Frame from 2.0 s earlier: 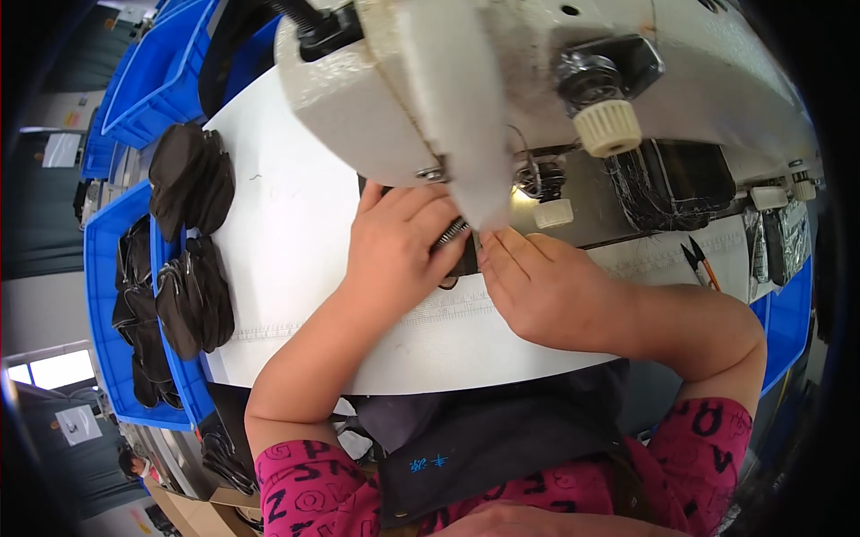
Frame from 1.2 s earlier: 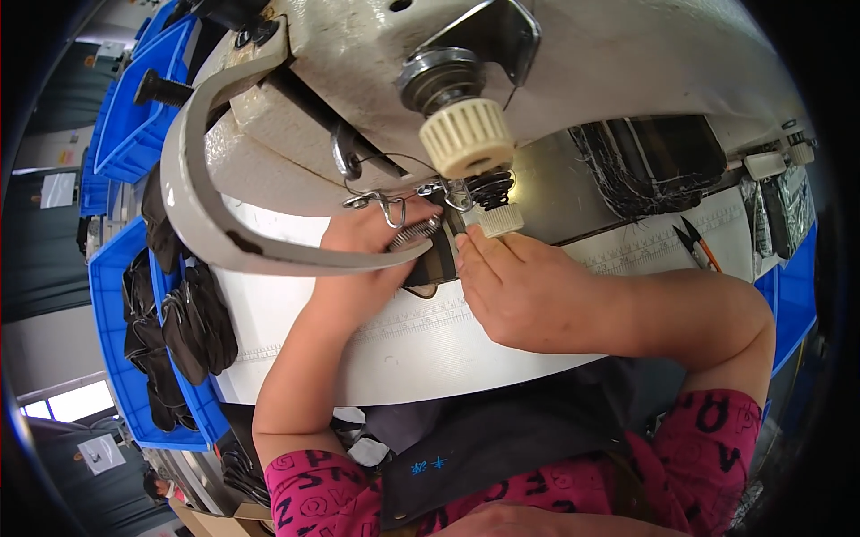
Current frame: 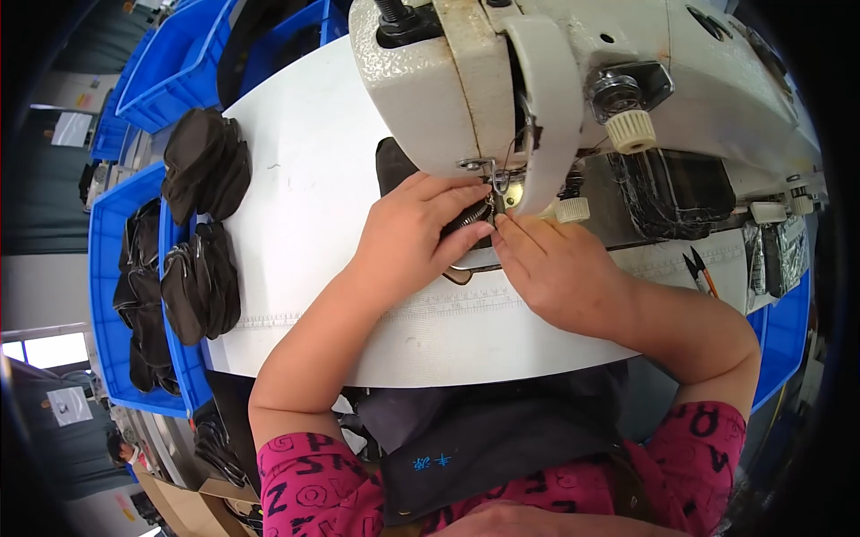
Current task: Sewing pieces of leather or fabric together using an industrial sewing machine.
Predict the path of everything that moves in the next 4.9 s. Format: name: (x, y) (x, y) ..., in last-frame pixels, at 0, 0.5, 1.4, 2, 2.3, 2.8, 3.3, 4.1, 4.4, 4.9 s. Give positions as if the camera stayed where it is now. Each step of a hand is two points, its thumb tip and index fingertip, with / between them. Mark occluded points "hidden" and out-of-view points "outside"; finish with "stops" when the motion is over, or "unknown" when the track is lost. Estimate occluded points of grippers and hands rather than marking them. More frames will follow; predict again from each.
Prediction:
dark zippered pouch with plaid panel: (437, 205) (434, 207) (435, 215) (430, 203) (431, 196) (429, 191) (428, 193) (417, 186) (418, 185) (415, 176)
left hand: (474, 223)/(474, 196) (447, 238)/(462, 226) (458, 248)/(478, 228) (465, 251)/(488, 225) (469, 244)/(488, 220) (465, 237)/(484, 209) (467, 235)/(487, 209) (475, 230)/(487, 199) (474, 230)/(488, 196) (461, 235)/(478, 207)
right hand: (523, 265)/(507, 235) (521, 252)/(498, 222) (514, 273)/(508, 259) (521, 270)/(504, 247) (522, 270)/(507, 248) (518, 256)/(497, 232) (517, 257)/(500, 234) (523, 248)/(495, 217) (520, 246)/(498, 222) (524, 256)/(495, 220)

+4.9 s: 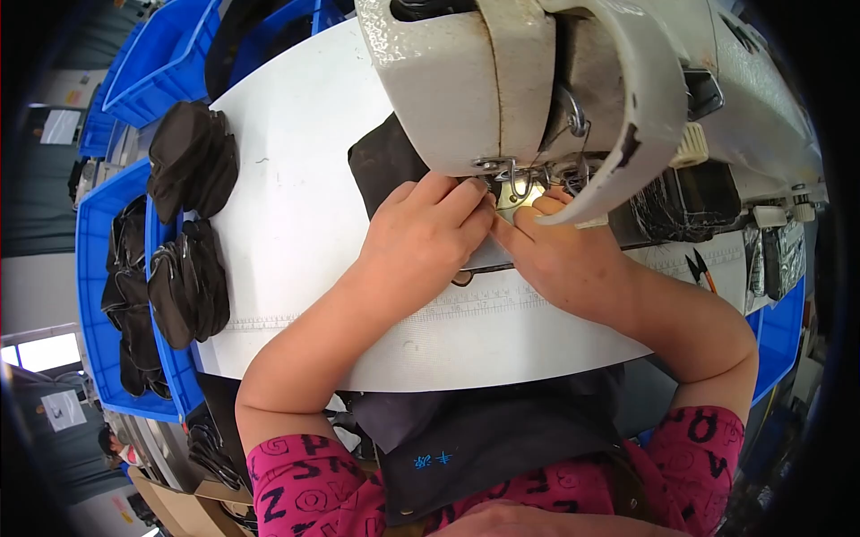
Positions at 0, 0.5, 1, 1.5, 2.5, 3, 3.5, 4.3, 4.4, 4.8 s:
dark zippered pouch with plaid panel: (415, 169) (414, 176) (408, 181) (420, 221) (423, 230) (427, 227) stops
left hand: (463, 232)/(482, 204) (467, 231)/(490, 198) (476, 235)/(487, 188) (482, 220)/(489, 195) (462, 277)/(492, 222) (444, 262)/(460, 212) (453, 223)/(484, 196) (467, 244)/(486, 225) (471, 246)/(493, 226) (474, 248)/(499, 224)
right hand: (527, 255)/(498, 216) (529, 249)/(499, 215) (530, 235)/(501, 201) (515, 267)/(492, 243) (508, 291)/(481, 255) (504, 287)/(479, 255) (499, 281)/(497, 270) (503, 288)/(503, 277) (506, 291)/(505, 276) (513, 296)/(506, 270)

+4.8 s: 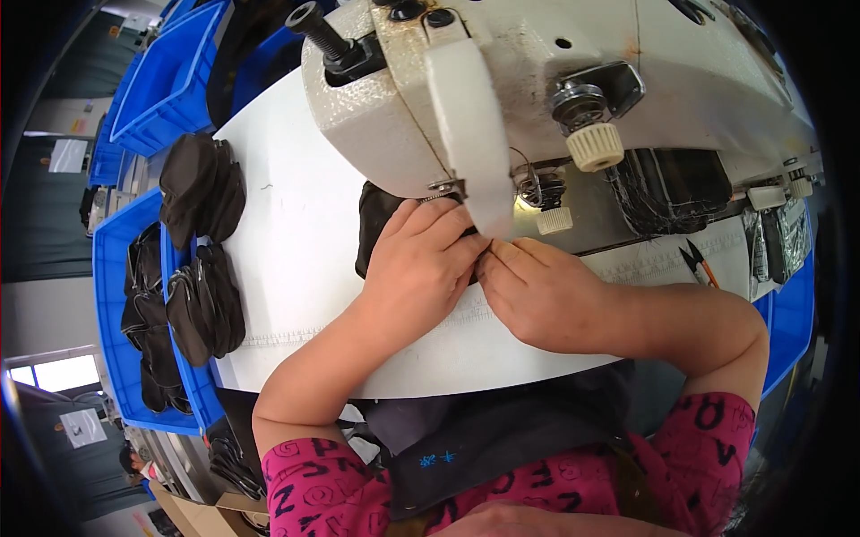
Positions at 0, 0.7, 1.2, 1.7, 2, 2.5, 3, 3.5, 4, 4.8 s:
dark zippered pouch with plaid panel: (419, 236) (417, 227) (418, 224) (419, 219) (418, 210) (417, 212) (415, 210) (411, 218) stops
left hand: (465, 258)/(487, 233) (460, 248)/(478, 226) (461, 257)/(480, 235) (475, 246)/(478, 226) (475, 233)/(478, 213) (459, 254)/(474, 222) (459, 258)/(478, 221) (469, 248)/(478, 207) (465, 236)/(475, 213) (469, 243)/(477, 210)
right hand: (507, 302)/(498, 276) (516, 280)/(500, 255) (517, 277)/(497, 254) (521, 262)/(496, 237) (524, 248)/(498, 222) (516, 262)/(497, 240) (520, 267)/(500, 243) (519, 248)/(494, 222) (517, 260)/(512, 254) (515, 242)/(492, 219)

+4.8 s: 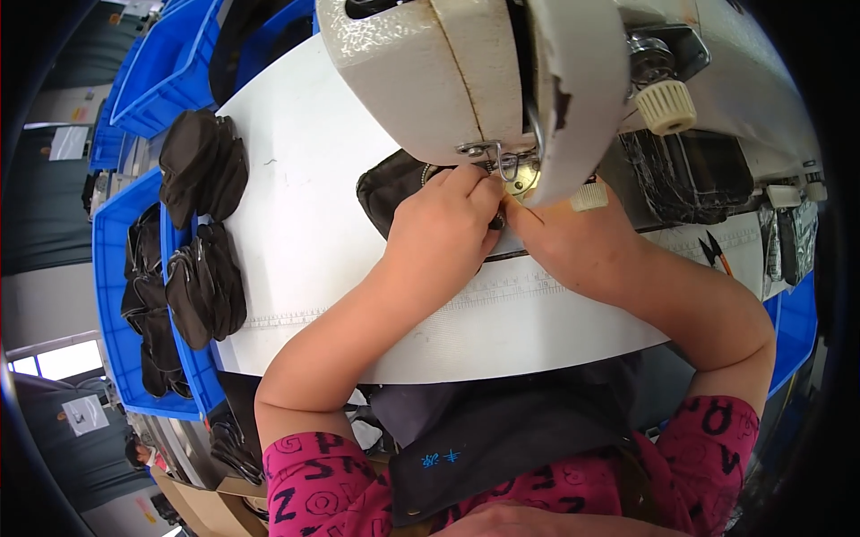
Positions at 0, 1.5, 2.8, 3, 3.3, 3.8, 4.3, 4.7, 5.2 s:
left hand: (485, 222)/(494, 188) (470, 208)/(475, 191) (466, 208)/(474, 191) (460, 213)/(476, 195) (465, 211)/(481, 194) (471, 210)/(475, 196) (471, 202)/(471, 179) (473, 201)/(480, 185) (466, 213)/(491, 196)
right hand: (534, 223)/(511, 198) (524, 225)/(518, 218) (529, 240)/(529, 234) (527, 239)/(527, 233) (525, 239)/(525, 232) (525, 234)/(526, 230) (526, 236)/(527, 235) (530, 237)/(530, 234) (537, 225)/(531, 220)

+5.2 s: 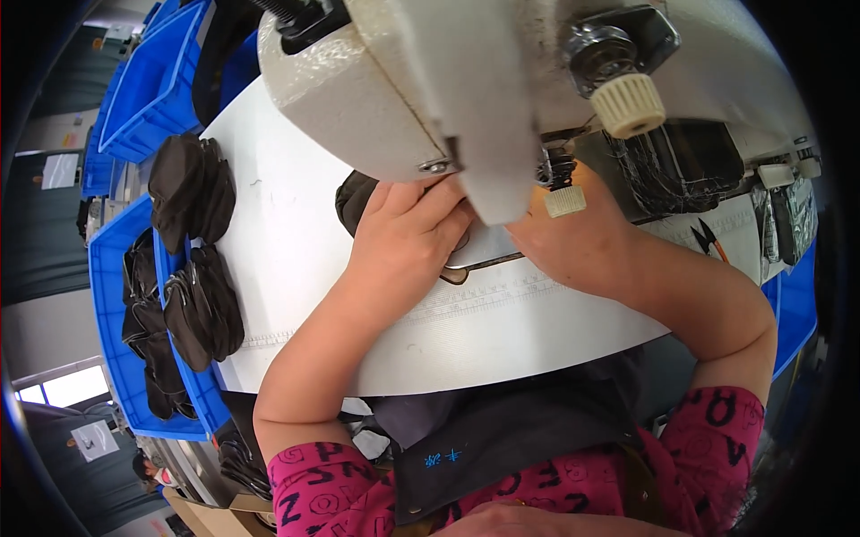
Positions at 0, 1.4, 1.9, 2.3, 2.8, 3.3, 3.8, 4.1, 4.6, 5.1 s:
dark zippered pouch with plaid panel: (400, 209) (428, 218) (438, 222) (441, 224) (433, 199) (430, 186) (422, 183) (407, 213) (317, 369) hidden
left hand: (450, 219)/(472, 200) (502, 255)/(486, 188) (474, 279)/(478, 247) (482, 285)/(480, 258) (473, 245)/(461, 227) (472, 233)/(452, 219) (476, 235)/(454, 214) (456, 267)/(437, 248) (358, 385)/(347, 389) (309, 405)/(297, 404)
right hand: (523, 225)/(516, 221) (526, 190)/(524, 192) (524, 246)/(517, 234) (535, 257)/(510, 237) (530, 232)/(504, 205) (532, 227)/(503, 193) (530, 215)/(501, 188) (522, 214)/(496, 196) (526, 179)/(504, 165) (565, 161)/(540, 140)

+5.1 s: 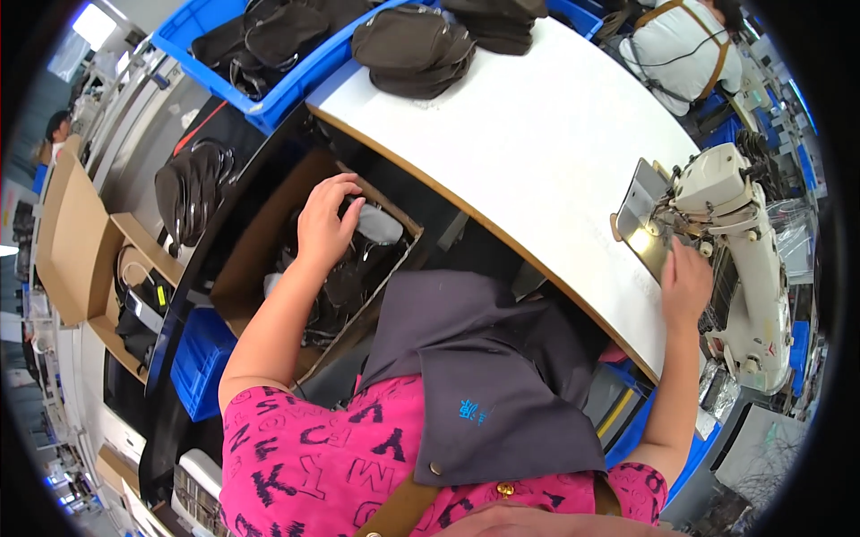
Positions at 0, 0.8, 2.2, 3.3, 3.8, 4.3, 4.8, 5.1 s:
dark brown zippered pouch: (406, 40) (401, 41) (542, 243) (560, 295) (576, 274) (566, 277) (583, 234) (579, 225)
plaid fabric panel: (722, 275) (712, 290) (632, 244) (632, 244) (632, 244) (632, 244) (618, 242) (613, 265)
left hand: (361, 202)/(355, 190) (382, 33)/(373, 38) (536, 207)/(522, 201) (558, 279)/(551, 286) (598, 215)/(592, 217) (599, 226)/(593, 228) (631, 215)/(624, 214) (624, 217)/(619, 214)
right hand: (673, 255)/(674, 238) (717, 288)/(720, 285) (593, 245)/(570, 246) (606, 279)/(600, 287) (590, 309)/(584, 317) (591, 301)/(590, 301) (600, 269)/(619, 235) (608, 266)/(617, 255)

